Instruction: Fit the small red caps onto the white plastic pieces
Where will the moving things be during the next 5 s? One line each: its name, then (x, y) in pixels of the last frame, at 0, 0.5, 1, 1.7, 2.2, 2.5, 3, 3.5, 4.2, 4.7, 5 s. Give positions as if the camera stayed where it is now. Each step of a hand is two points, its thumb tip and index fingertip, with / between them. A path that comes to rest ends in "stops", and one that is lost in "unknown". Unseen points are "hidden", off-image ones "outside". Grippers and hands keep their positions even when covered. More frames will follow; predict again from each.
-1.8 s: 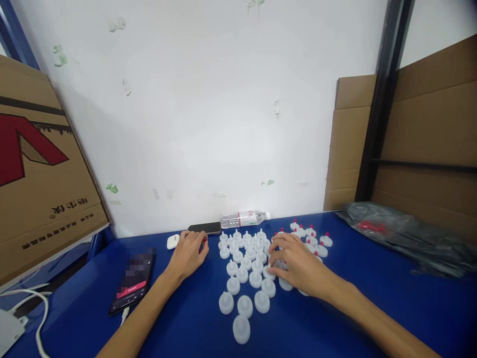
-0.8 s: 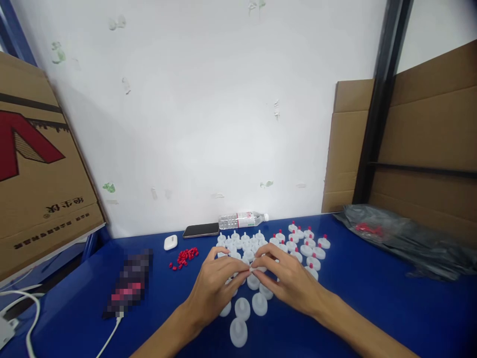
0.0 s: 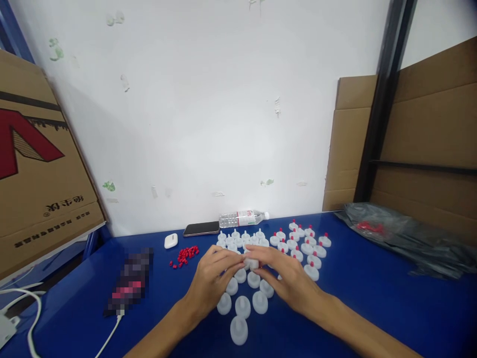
white plastic nozzle piece: (252, 263) (252, 263) (253, 266) (273, 246) (275, 248) (270, 260) (271, 271) (267, 273) stops
white plastic nozzle piece: (267, 287) (267, 287) (267, 287) (267, 287) (267, 287) (267, 287) (267, 287) (267, 287) (265, 288) (260, 255) (260, 251)
small red cap: hidden (241, 261) (252, 254) (266, 244) (268, 246) (268, 254) (271, 261) hidden hidden (267, 265) (267, 265)
left hand: (243, 264)/(249, 261) (243, 263)/(245, 262) (246, 266)/(245, 276) (219, 245)/(220, 251) (193, 241)/(194, 243) (199, 246)/(199, 246) (197, 248)/(198, 253) (196, 252)/(199, 256) (197, 251)/(198, 256) (195, 252)/(197, 257) (207, 247)/(210, 249)
right hand: (259, 270)/(246, 253) (259, 273)/(247, 251) (261, 274)/(250, 255) (273, 246)/(264, 243) (268, 249)/(270, 246) (263, 262)/(268, 258) (263, 270)/(268, 268) (265, 257)/(270, 266) (263, 282)/(273, 289) (267, 257)/(268, 258) (268, 252)/(269, 254)

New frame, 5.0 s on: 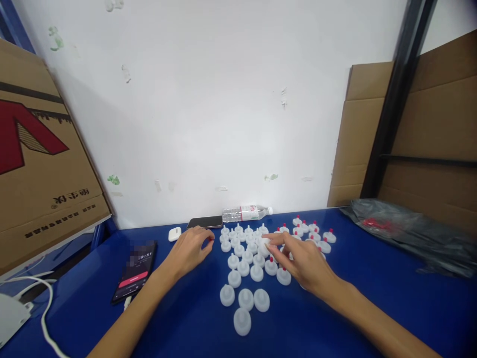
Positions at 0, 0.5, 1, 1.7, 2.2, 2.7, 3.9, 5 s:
white plastic nozzle piece: (264, 246) (262, 248) (258, 255) (260, 258) (261, 262) (259, 258) (276, 254) (270, 285)
small red cap: (211, 239) hidden hidden hidden hidden (249, 259) (272, 257) (270, 277)
left hand: (211, 241)/(213, 243) (239, 256)/(249, 252) (252, 271)/(261, 265) (245, 263)/(256, 259) (247, 267)/(256, 260) (247, 262)/(252, 256) (197, 230)/(198, 229) (201, 240)/(200, 242)
right hand: (272, 247)/(273, 248) (270, 253)/(259, 251) (266, 259)/(252, 249) (263, 263)/(255, 248) (259, 271)/(255, 253) (262, 272)/(255, 260) (271, 257)/(273, 253) (263, 294)/(264, 284)

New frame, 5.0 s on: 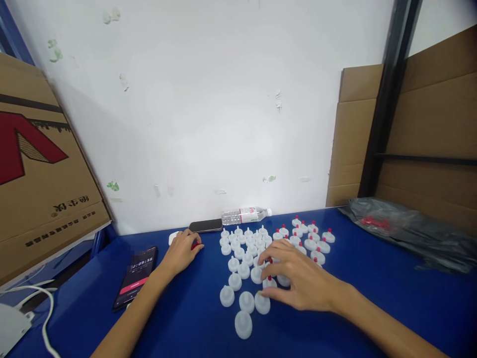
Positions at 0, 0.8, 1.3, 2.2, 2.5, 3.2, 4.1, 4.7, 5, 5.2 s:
white plastic nozzle piece: (262, 302) (257, 263) (258, 259) (260, 263) (259, 267) (259, 267) (255, 269) (283, 217) (280, 220) (284, 224)
small red cap: hidden hidden (205, 230) (234, 253) (249, 265) (255, 262) hidden hidden hidden hidden
left hand: (201, 244)/(200, 246) (199, 245)/(204, 247) (202, 235)/(208, 231) (246, 267)/(256, 258) (248, 269)/(257, 257) (245, 271)/(257, 263) (245, 269)/(246, 279) (197, 232)/(198, 240) (198, 241)/(197, 244) (200, 244)/(197, 243)
right hand: (262, 296)/(263, 286) (265, 271)/(254, 269) (265, 269)/(253, 262) (259, 273)/(256, 259) (257, 276)/(255, 260) (257, 277)/(256, 266) (264, 277)/(256, 282) (280, 212)/(277, 214) (281, 214)/(284, 226) (281, 217)/(284, 229)

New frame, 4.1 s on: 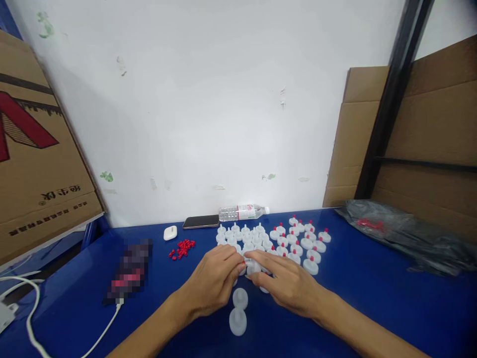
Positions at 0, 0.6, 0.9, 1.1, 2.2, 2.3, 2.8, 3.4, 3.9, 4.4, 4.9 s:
white plastic nozzle piece: (253, 266) (282, 214) (278, 217) (283, 222) stops
white plastic nozzle piece: hidden (266, 244) (266, 244) (266, 244) (266, 244) (267, 243) (267, 221) (247, 248) (246, 248) (247, 248) (249, 241)
small red cap: hidden hidden hidden hidden (196, 224) (197, 225) (210, 226) hidden hidden (240, 249) (242, 243)
left hand: (242, 266)/(242, 276) (193, 227)/(194, 235) (194, 237)/(193, 239) (196, 239)/(192, 238) (196, 225)/(194, 228) (196, 225)/(194, 229) (209, 229)/(207, 230) (236, 254)/(243, 252) (238, 254)/(242, 252) (237, 251)/(239, 257) (239, 246)/(240, 246)
right hand: (261, 274)/(252, 279) (279, 210)/(275, 212) (279, 212)/(281, 224) (279, 215)/(281, 227) (270, 237)/(263, 239) (271, 240)/(265, 240) (268, 226)/(265, 226) (247, 249)/(243, 247) (246, 250)/(238, 248) (254, 245)/(244, 243) (255, 241)/(245, 240)

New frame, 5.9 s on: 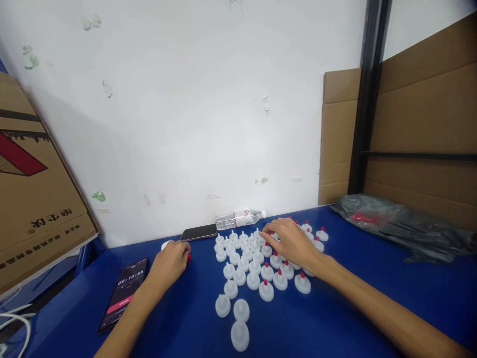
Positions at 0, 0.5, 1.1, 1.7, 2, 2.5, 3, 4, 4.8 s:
white plastic nozzle piece: (240, 336) (240, 336) (233, 353) (239, 267) (247, 261) (250, 260) (247, 261) (243, 263) (289, 217)
small red cap: hidden hidden (194, 251) (214, 239) (238, 257) (244, 259) (240, 260) (234, 263) (283, 213)
left hand: (185, 251)/(188, 259) (190, 255)/(191, 258) (191, 250)/(194, 257) (211, 245)/(216, 240) (233, 261)/(240, 256) (236, 267)/(247, 261) (232, 264)/(242, 260) (229, 265)/(237, 265) (198, 248)/(200, 249)
right hand: (262, 232)/(265, 238) (241, 322)/(242, 304) outside/(234, 342) (245, 270)/(242, 267) (250, 261)/(246, 258) (248, 264)/(246, 260) (248, 270)/(238, 252) (245, 272)/(237, 265) (285, 213)/(283, 214)

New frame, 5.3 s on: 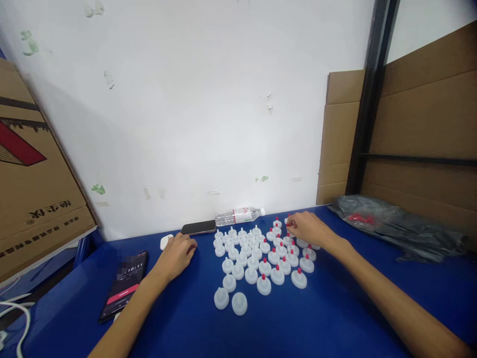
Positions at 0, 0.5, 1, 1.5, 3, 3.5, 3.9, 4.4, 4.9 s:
white plastic nozzle piece: (239, 303) (239, 303) (239, 303) (240, 304) (249, 259) (244, 256) (243, 262) (240, 257) (283, 206)
small red cap: hidden hidden hidden hidden (240, 259) (237, 256) (234, 263) (258, 229) (277, 201)
left hand: (193, 247)/(197, 249) (183, 239)/(187, 241) (189, 248)/(188, 252) (193, 245)/(190, 250) (240, 265)/(242, 262) (236, 259)/(233, 260) (233, 263)/(236, 265) (232, 260)/(233, 266) (191, 241)/(190, 243)
right hand: (290, 226)/(289, 228) (288, 227)/(284, 227) (282, 215)/(281, 217) (237, 308)/(237, 295) (246, 269)/(235, 245) (246, 267)/(234, 241) (244, 273)/(231, 243) (247, 266)/(228, 249) (281, 209)/(276, 201)

